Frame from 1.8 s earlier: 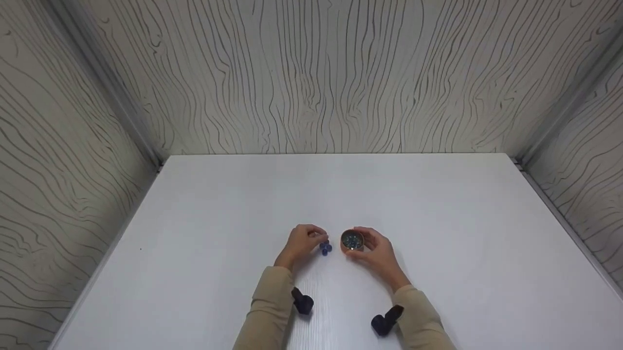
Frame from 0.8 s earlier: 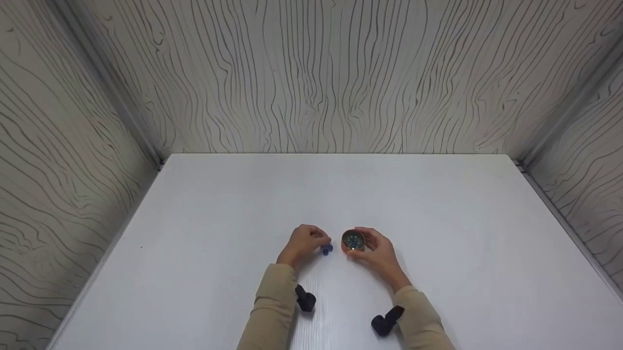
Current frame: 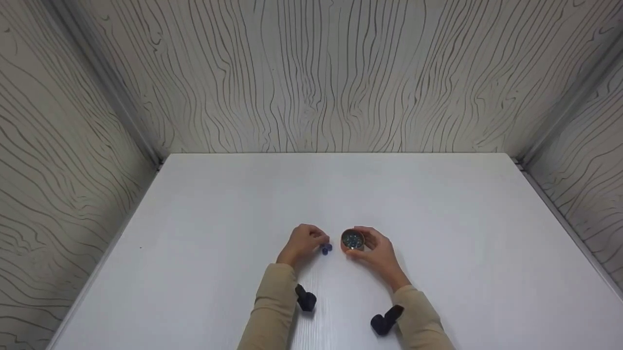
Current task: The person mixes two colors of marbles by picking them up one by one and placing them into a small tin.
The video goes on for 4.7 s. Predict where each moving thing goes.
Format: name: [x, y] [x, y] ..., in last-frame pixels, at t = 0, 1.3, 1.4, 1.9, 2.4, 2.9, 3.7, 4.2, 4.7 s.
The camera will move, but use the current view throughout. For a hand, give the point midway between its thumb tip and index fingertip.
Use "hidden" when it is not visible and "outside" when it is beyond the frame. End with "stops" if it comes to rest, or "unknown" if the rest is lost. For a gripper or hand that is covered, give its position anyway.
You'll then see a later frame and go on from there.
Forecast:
blue marble: [326, 242] hidden hidden hidden hidden hidden [340, 233] [344, 234] [346, 235]
left hand: [335, 247] [333, 240] [333, 240] [336, 238] [339, 238] [342, 238] [346, 240] [349, 242] [352, 244]

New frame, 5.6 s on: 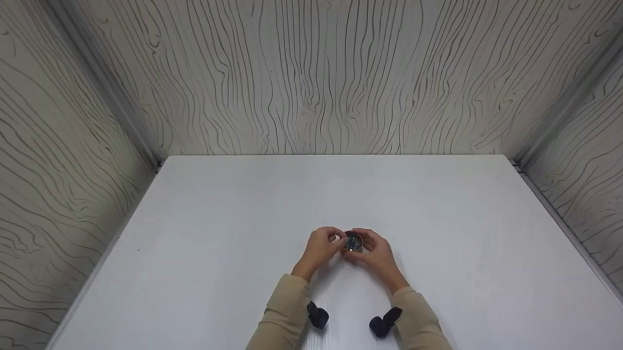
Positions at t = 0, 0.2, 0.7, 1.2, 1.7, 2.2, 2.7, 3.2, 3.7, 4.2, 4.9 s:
left hand: [353, 247] [354, 247] [352, 246] [350, 246] [345, 243] [340, 244] [337, 245] [332, 247] [327, 251] stops

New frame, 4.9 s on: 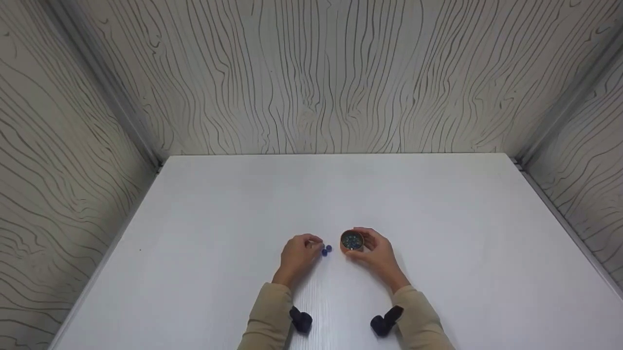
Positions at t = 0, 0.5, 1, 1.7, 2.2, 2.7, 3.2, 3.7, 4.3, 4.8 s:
green glass marble: [322, 246] [322, 246] [321, 245] [321, 244] [320, 244] [322, 242] [326, 240] [330, 238] [334, 238] [340, 238]
left hand: [329, 253] [329, 253] [329, 253] [327, 252] [326, 250] [330, 249] [334, 247] [338, 246] [341, 245] [347, 245]

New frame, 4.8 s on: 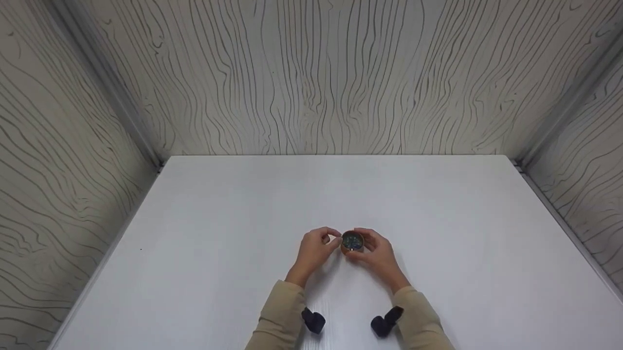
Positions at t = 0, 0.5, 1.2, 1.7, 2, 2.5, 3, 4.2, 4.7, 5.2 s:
left hand: [347, 246] [350, 247] [351, 246] [351, 247] [352, 246] [349, 244] [345, 243] [337, 249] [334, 252] [333, 257]

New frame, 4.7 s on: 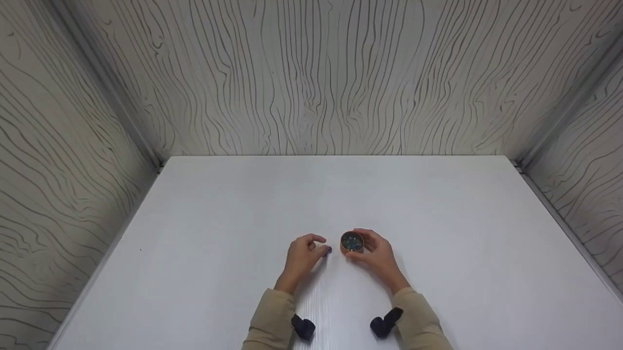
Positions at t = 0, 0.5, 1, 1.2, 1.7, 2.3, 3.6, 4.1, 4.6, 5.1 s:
blue marble: [325, 255] [325, 255] [325, 255] [325, 255] [324, 252] [324, 252] [322, 248] [324, 246] [325, 243] [329, 241]

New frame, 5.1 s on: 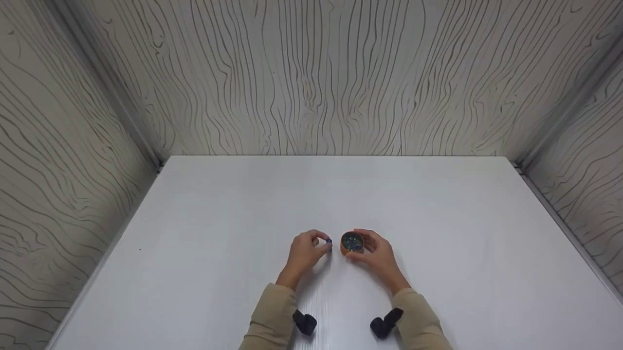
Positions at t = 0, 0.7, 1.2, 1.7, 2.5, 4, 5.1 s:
blue marble: [329, 241] [333, 240] [337, 240] [342, 240] [344, 241] [343, 241] hidden
left hand: [337, 251] [342, 250] [345, 250] [349, 250] [351, 251] [351, 252] [346, 250]

